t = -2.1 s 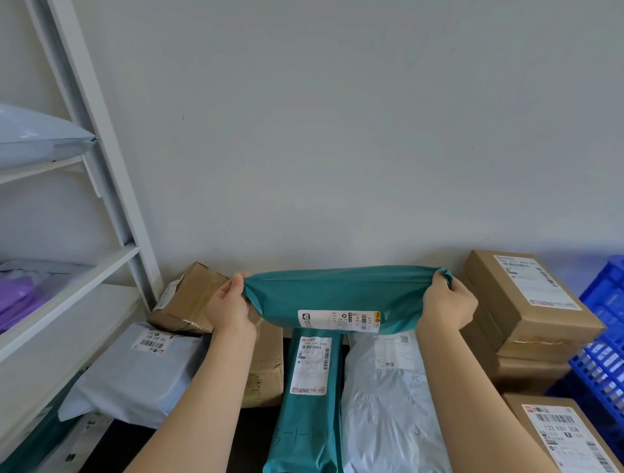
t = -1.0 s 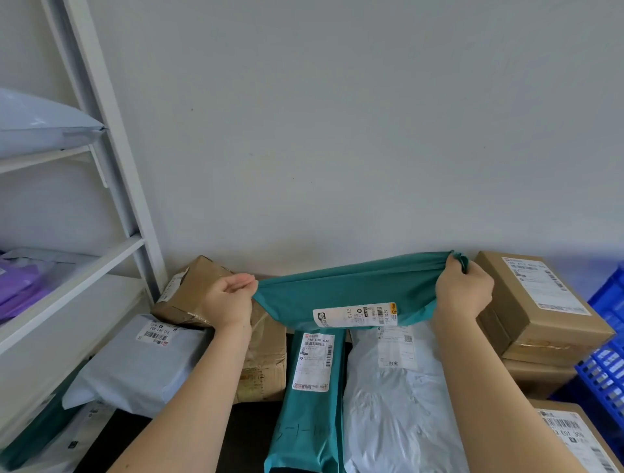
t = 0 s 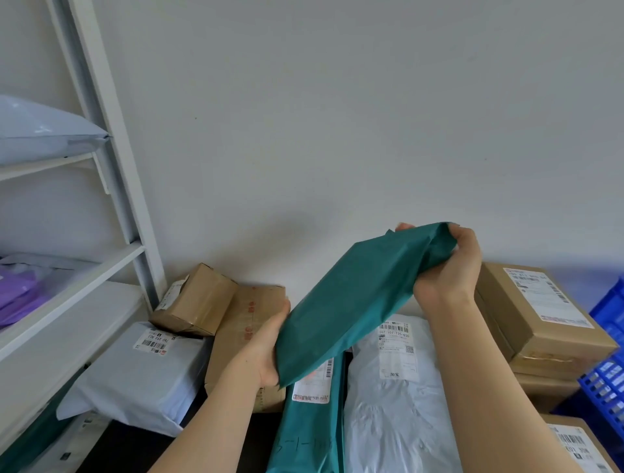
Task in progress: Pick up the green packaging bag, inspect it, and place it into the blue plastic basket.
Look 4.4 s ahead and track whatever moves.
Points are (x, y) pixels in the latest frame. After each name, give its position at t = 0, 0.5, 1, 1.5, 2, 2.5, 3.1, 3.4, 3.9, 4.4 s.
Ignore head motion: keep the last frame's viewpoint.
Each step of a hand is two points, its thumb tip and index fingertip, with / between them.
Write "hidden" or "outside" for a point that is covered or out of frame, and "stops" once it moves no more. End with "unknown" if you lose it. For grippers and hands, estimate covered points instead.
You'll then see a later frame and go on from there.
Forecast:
green packaging bag: (356, 295) (331, 297) (335, 306) (334, 314) (335, 315) (331, 314) (316, 344) (317, 350) (310, 351) (310, 333)
left hand: (296, 300)/(315, 328) (278, 301)/(273, 305) (265, 289)/(268, 300) (247, 273)/(254, 292) (241, 262)/(255, 282) (239, 260)/(244, 282) (219, 297)/(228, 309) (221, 304)/(223, 310) (225, 309)/(218, 307) (193, 293)/(216, 310)
right hand: (442, 222)/(426, 230) (414, 246)/(414, 278) (424, 262)/(422, 273) (431, 279)/(435, 292) (435, 283)/(435, 301) (436, 280)/(420, 297) (414, 323)/(406, 331) (424, 329)/(415, 337) (341, 337)/(345, 307) (370, 306)/(363, 301)

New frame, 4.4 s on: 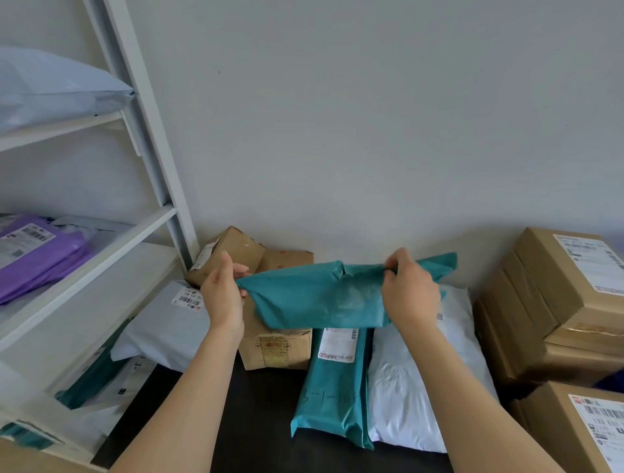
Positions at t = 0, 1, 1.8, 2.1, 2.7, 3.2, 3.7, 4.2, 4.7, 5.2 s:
green packaging bag: (336, 295) (379, 321) (359, 296) (400, 317) outside outside outside outside outside outside
left hand: (223, 253)/(245, 270) (359, 283)/(361, 293) (347, 280)/(354, 273) (390, 304)/(390, 292) outside outside outside outside outside outside
right hand: (400, 270)/(393, 265) (394, 242)/(396, 239) (377, 294)/(376, 276) (463, 317)/(442, 302) outside outside outside outside outside outside

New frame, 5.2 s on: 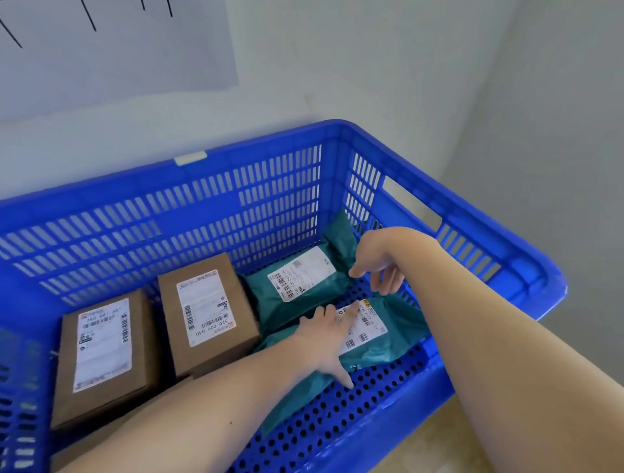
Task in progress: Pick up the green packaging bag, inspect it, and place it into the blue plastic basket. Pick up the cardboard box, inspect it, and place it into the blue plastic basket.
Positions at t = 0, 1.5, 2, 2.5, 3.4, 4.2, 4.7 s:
green packaging bag: (349, 346) outside hidden hidden hidden hidden hidden
right hand: (351, 272)/(367, 275) outside unknown

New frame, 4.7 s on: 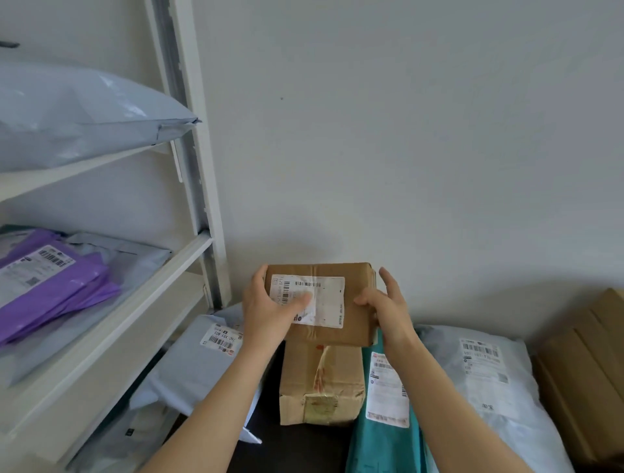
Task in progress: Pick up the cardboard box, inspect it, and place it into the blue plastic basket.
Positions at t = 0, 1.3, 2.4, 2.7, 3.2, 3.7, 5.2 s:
small cardboard box: (320, 302) (389, 323) (386, 319) (385, 327) (373, 328) (385, 324) (386, 314)
left hand: (308, 292)/(268, 263) (385, 333)/(377, 301) (379, 301)/(371, 296) (383, 302)/(374, 294) (337, 276)/(370, 292) (366, 303)/(366, 303) (358, 271)/(369, 283)
right hand: (356, 298)/(376, 267) (408, 329)/(409, 306) (422, 300)/(407, 308) (426, 295)/(407, 301) (404, 316)/(406, 297) (423, 295)/(412, 283) (437, 274)/(414, 283)

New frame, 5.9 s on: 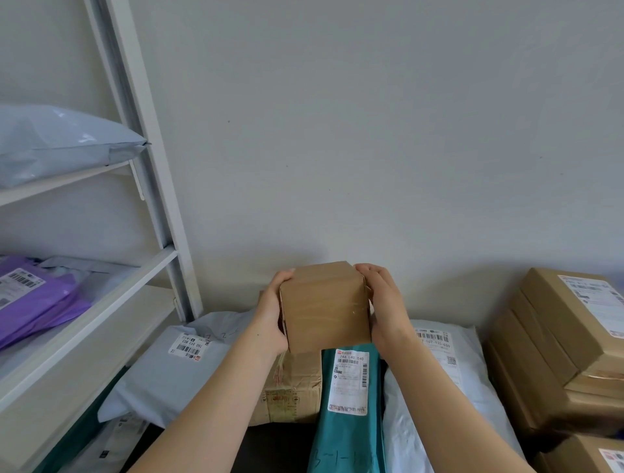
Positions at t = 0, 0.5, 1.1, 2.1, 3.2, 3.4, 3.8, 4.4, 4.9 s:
small cardboard box: (326, 307) (332, 308) (331, 307) (334, 305) (328, 293) (324, 298) (334, 294) (335, 295) (337, 303)
left hand: (302, 269)/(310, 287) (315, 288)/(317, 296) (309, 279)/(315, 290) (318, 309)/(307, 275) (321, 307)/(292, 259) (320, 279)/(287, 260) (310, 251)/(317, 263) (329, 279)/(321, 265) (321, 284)/(322, 267)
right hand: (358, 271)/(351, 271) (343, 293)/(347, 286) (351, 288)/(353, 277) (361, 268)/(360, 264) (367, 271)/(367, 264) (334, 291)/(368, 259) (311, 302)/(362, 261) (340, 291)/(351, 273) (345, 295)/(344, 285)

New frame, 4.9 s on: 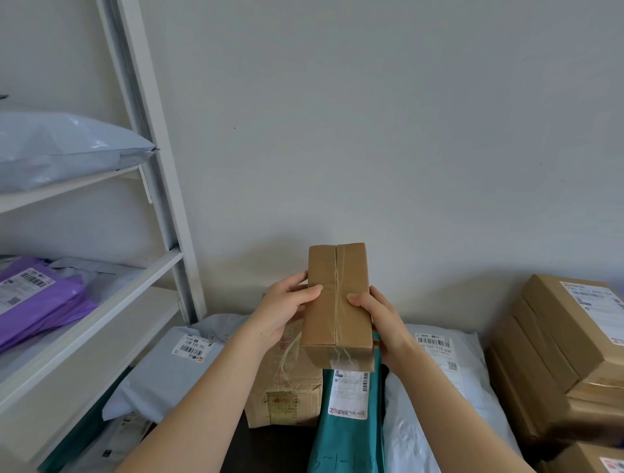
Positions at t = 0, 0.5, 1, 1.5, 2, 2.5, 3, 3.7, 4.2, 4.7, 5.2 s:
small cardboard box: (337, 306) (330, 301) (324, 300) (318, 293) (316, 294) (315, 297) (306, 296) (299, 274) (300, 269) (315, 281) (330, 291)
left hand: (322, 287)/(323, 271) (333, 273)/(300, 263) (310, 288)/(311, 290) (287, 292)/(300, 291) (286, 295)/(297, 295) (295, 267)/(296, 282) (283, 273)/(297, 285) (266, 265)/(287, 270) (266, 262)/(285, 266) (297, 263)/(277, 210) (308, 300)/(337, 240)
right hand: (346, 298)/(344, 289) (354, 279)/(356, 275) (372, 289)/(369, 269) (346, 279)/(350, 273) (341, 274)/(347, 261) (338, 282)/(341, 264) (342, 278)/(333, 268) (313, 270)/(312, 277) (322, 274)/(310, 273) (318, 292)/(347, 248) (318, 306)/(341, 262)

